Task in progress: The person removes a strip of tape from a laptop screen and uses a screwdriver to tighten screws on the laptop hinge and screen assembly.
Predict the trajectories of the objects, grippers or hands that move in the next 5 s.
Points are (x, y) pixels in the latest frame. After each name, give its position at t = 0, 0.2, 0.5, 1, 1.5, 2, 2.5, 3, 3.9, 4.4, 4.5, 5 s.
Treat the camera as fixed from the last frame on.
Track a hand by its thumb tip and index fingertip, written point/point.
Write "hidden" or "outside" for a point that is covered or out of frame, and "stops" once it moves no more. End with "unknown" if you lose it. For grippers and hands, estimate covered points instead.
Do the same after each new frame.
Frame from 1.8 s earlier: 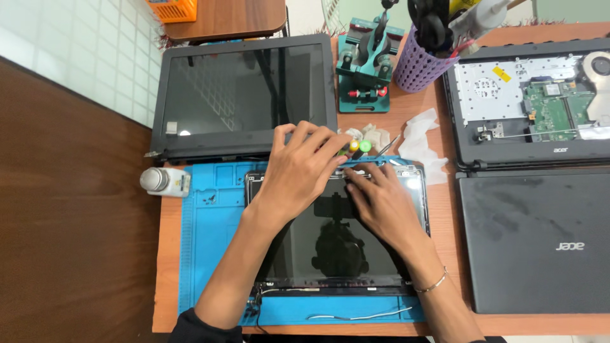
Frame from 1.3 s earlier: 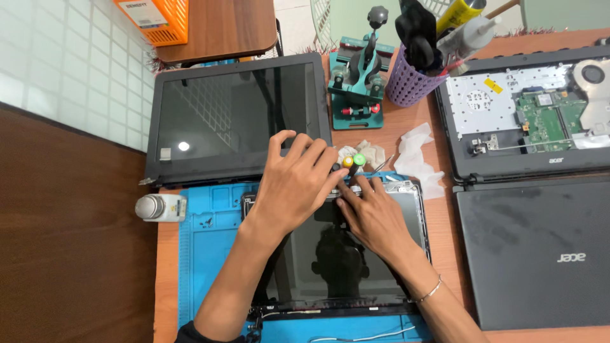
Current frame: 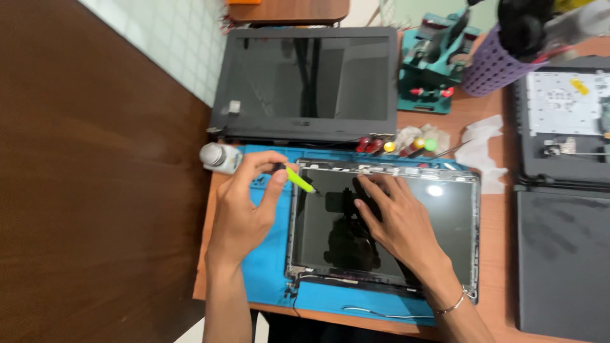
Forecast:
lime-green screwdriver with black cap: (298, 180) (257, 188) (230, 190) (234, 184) (236, 191) (252, 212) (266, 234) (276, 267) (281, 276) stops
left hand: (286, 170)/(284, 158) (238, 184)/(237, 167) (210, 190)/(206, 183) (214, 183)/(212, 177) (212, 188)/(210, 181) (226, 208)/(223, 200) (259, 240)/(242, 229) (277, 276)/(264, 266) (277, 292)/(271, 279) (278, 289)/(267, 280) (277, 288)/(266, 277) (272, 289)/(261, 279)
right hand: (359, 203)/(361, 177) (327, 214)/(326, 184) (304, 211)/(304, 185) (298, 204)/(296, 183) (293, 208)/(288, 185) (291, 221)/(289, 215) (295, 234)/(291, 228) (312, 268)/(306, 258) (309, 284)/(304, 276) (310, 284)/(304, 276) (310, 284)/(303, 275) (306, 282)/(302, 272)

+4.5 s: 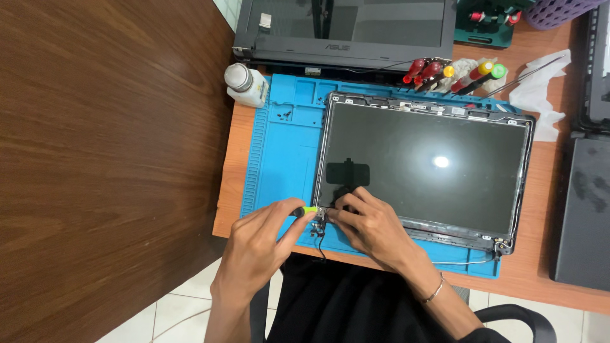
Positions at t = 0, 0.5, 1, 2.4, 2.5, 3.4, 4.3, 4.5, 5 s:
right hand: (337, 225)/(329, 215) (332, 222)/(329, 212) (329, 220)/(326, 210) (334, 221)/(328, 211) (333, 221)/(329, 212) (327, 219)/(326, 208) (325, 218)/(328, 210) (324, 221)/(325, 207) (327, 217)/(326, 208)

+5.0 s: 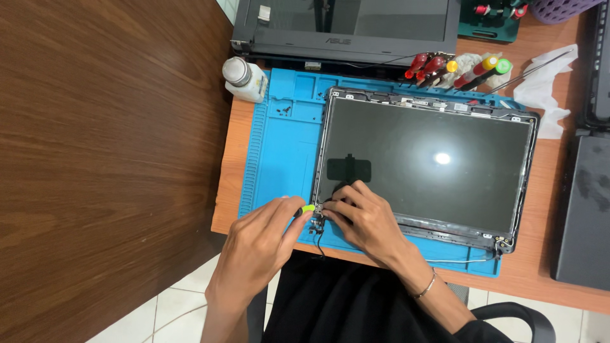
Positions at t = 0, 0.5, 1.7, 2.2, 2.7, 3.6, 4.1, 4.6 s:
left hand: (309, 217)/(299, 207) (309, 216)/(301, 206) (311, 222)/(300, 212) (312, 222)/(303, 217) (296, 235)/(311, 219) (313, 221)/(302, 216) (292, 231)/(302, 212) (312, 222)/(294, 218)

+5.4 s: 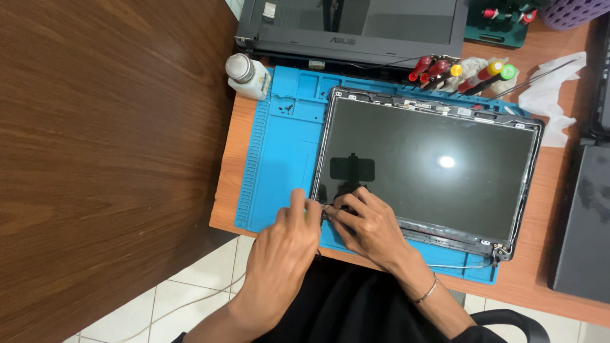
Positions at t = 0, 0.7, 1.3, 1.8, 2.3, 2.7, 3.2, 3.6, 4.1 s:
left hand: (292, 226)/(298, 216) (295, 222)/(297, 225) (292, 223)/(295, 222) (297, 227)/(303, 212) (298, 228)/(305, 215) (301, 231)/(308, 219) (295, 229)/(302, 214) (295, 226)/(302, 218) (300, 232)/(311, 220)

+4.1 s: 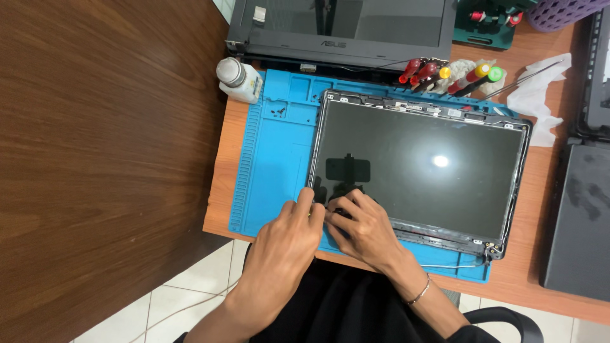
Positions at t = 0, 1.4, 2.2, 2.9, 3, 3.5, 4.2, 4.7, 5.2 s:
lime-green screwdriver with black cap: hidden hidden hidden (253, 151) (249, 142) (249, 129) (253, 138) (263, 155) (259, 161)
left hand: (293, 235)/(305, 222) (295, 234)/(302, 222) (286, 229)/(292, 215) (255, 153)/(252, 146) (251, 140)/(249, 135) (249, 126)/(250, 123) (255, 136)/(253, 132) (265, 150)/(266, 147) (266, 156)/(262, 152)
right hand: (331, 224)/(326, 216) (330, 224)/(325, 216) (328, 223)/(323, 214) (325, 167)/(323, 140) (321, 162)/(325, 138) (321, 144)/(326, 122) (318, 139)/(321, 115) (316, 146)/(315, 136) (313, 152)/(311, 145)

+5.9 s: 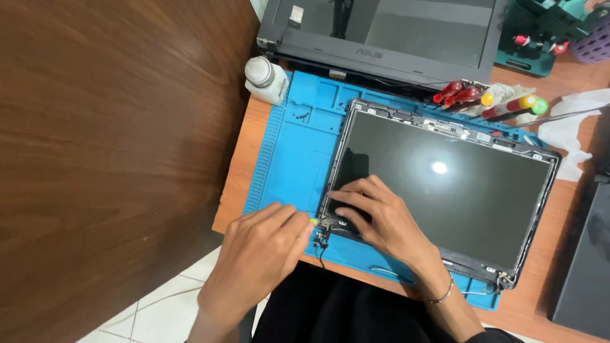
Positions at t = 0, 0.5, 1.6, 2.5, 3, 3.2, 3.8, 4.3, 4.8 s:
lime-green screwdriver with black cap: (313, 222) (313, 232) hidden hidden (317, 241) (318, 240) (319, 236) (292, 231) (291, 221)
left hand: (310, 227)/(298, 232) (310, 236)/(295, 245) (307, 252)/(306, 243) (297, 248)/(300, 244) (298, 251)/(309, 245) (310, 245)/(295, 243) (300, 247)/(312, 240) (297, 239)/(289, 233) (299, 229)/(286, 223)
right hand: (339, 213)/(331, 194) (345, 232)/(339, 228) (344, 237)/(335, 229) (344, 238)/(338, 231) (344, 238)/(339, 232) (344, 238)/(337, 230) (344, 237)/(343, 233) (349, 231)/(344, 225) (327, 223)/(328, 208)

